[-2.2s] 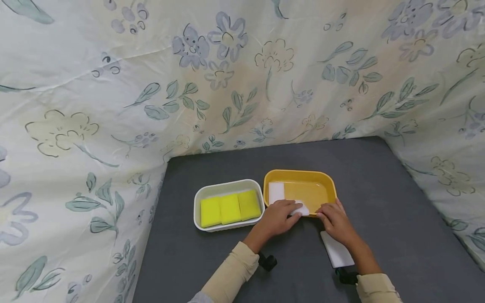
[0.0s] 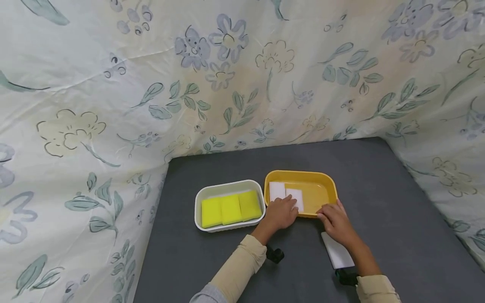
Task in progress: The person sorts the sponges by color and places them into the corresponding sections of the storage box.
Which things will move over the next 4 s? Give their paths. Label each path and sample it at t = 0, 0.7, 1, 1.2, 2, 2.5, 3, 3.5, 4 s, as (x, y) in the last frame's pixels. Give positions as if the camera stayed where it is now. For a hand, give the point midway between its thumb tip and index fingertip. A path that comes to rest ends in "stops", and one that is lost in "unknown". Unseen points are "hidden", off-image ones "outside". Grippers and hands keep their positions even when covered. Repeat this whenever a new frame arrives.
white sponge: (338, 251) (338, 251) (338, 251) (338, 251) (338, 251) (340, 254) (336, 253) (329, 253) (329, 256)
left hand: (298, 203) (300, 207) (304, 210) (303, 210) (335, 266) (343, 266) (337, 262) (330, 265) (329, 268)

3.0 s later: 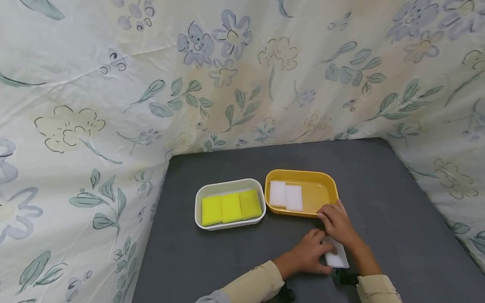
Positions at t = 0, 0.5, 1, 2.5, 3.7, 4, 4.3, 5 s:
white sponge: (336, 252) (329, 253) (328, 256) (310, 213) (311, 204) (312, 202) (314, 198) (319, 199)
left hand: (337, 262) (329, 265) (329, 268) (310, 220) (313, 209) (312, 207) (311, 203) (318, 201)

